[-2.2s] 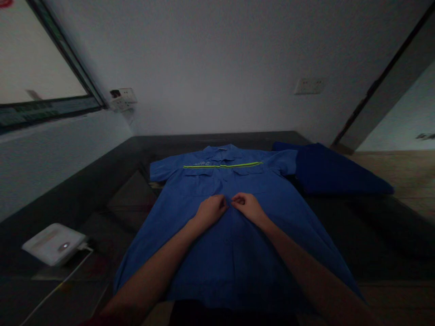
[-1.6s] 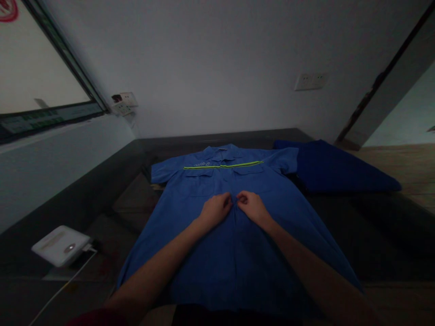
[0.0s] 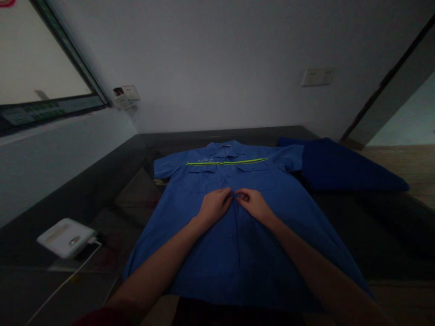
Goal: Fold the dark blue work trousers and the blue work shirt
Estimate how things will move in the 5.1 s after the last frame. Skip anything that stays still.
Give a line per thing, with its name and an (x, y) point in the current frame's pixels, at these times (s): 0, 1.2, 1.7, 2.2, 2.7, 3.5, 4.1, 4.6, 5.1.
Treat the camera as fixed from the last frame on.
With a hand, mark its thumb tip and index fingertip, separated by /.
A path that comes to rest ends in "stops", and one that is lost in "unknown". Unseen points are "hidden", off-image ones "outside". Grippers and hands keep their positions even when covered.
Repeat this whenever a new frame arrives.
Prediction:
left hand: (230, 198)/(231, 199) (228, 195)/(226, 191) (228, 196)/(225, 188) (232, 200)/(225, 203) (230, 199)/(225, 201) (230, 197)/(227, 199) (229, 194)/(228, 197) (227, 200)/(231, 192) (225, 207)/(229, 194)
right hand: (237, 199)/(233, 195) (231, 197)/(231, 198) (231, 197)/(230, 197) (232, 195)/(232, 196) (232, 194)/(234, 194) (232, 194)/(232, 195) (236, 195)/(235, 196) (238, 198)/(234, 191) (248, 213)/(241, 209)

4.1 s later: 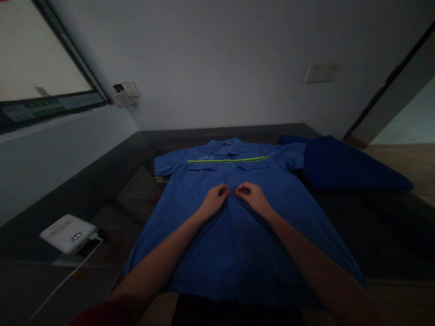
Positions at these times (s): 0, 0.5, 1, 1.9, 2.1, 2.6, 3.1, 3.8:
left hand: (229, 192)/(229, 195) (227, 198)/(231, 190) (225, 205)/(229, 192) (228, 237)/(230, 234) (229, 238)/(229, 237) (231, 233)/(232, 238) (232, 234)/(234, 236) (231, 235)/(232, 240)
right hand: (236, 193)/(236, 194) (239, 196)/(234, 189) (248, 211)/(241, 207) (246, 245)/(241, 234) (249, 238)/(244, 237) (245, 233)/(239, 228) (242, 232)/(239, 232) (243, 236)/(233, 230)

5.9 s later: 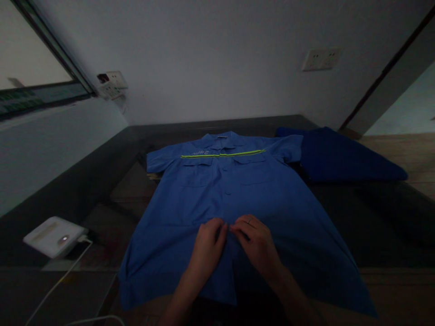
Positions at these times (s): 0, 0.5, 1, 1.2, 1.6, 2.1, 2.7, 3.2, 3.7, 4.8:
left hand: (226, 225)/(227, 234) (224, 227)/(227, 235) (226, 227)/(229, 232) (228, 228)/(229, 232) (228, 230)/(227, 234) (227, 230)/(227, 235) (228, 229)/(229, 231) (227, 231)/(228, 232) (225, 225)/(229, 227) (225, 283)/(227, 280)
right hand: (234, 226)/(231, 234) (233, 226)/(231, 233) (236, 225)/(232, 231) (236, 224)/(234, 229) (234, 223)/(234, 230) (234, 221)/(235, 227) (237, 220)/(234, 224) (236, 223)/(232, 227) (245, 262)/(242, 259) (251, 272)/(241, 271)

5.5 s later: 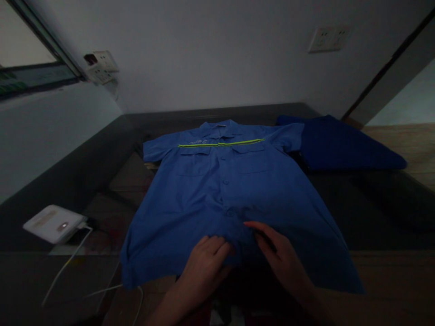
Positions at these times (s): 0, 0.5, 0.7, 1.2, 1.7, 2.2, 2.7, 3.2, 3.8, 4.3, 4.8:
left hand: (224, 263)/(232, 256) (228, 251)/(225, 252) (231, 258)/(222, 263) (229, 254)/(222, 260) (227, 244)/(228, 244) (227, 241)/(229, 237) (234, 243)/(231, 244) (232, 241)/(229, 243) (227, 243)/(228, 251) (221, 244)/(231, 245) (225, 242)/(233, 246)
right hand: (257, 234)/(244, 226) (254, 237)/(252, 230) (254, 233)/(255, 236) (245, 246)/(235, 247) (239, 242)/(237, 244) (242, 235)/(241, 237) (240, 235)/(240, 240) (244, 234)/(238, 245) (234, 243)/(236, 242) (235, 247)/(236, 245) (234, 240)/(233, 244)

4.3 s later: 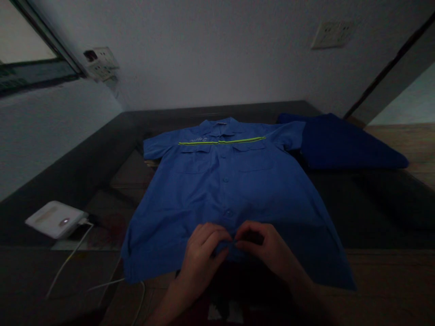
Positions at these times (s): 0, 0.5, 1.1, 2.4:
left hand: (220, 240)/(230, 242) (224, 238)/(232, 242) (233, 246)/(238, 251) (233, 250)/(231, 250)
right hand: (233, 244)/(235, 242) (233, 237)/(232, 241) (234, 235)/(239, 241) (236, 259)/(236, 248)

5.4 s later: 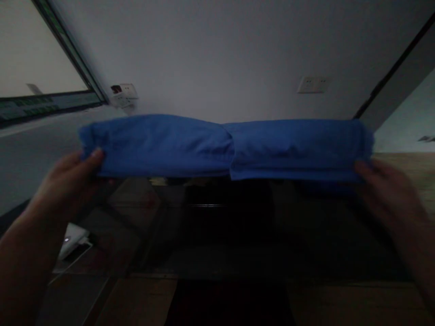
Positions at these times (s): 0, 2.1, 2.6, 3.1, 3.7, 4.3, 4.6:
blue work shirt with yellow stripe: (229, 149) (226, 210) (225, 203) (221, 188) stops
left hand: (107, 151)/(115, 158) (141, 251)/(139, 251) (229, 223)/(244, 208) (234, 177)/(238, 170) (234, 177)/(238, 170) (233, 175)/(236, 166) (229, 172)/(229, 164)

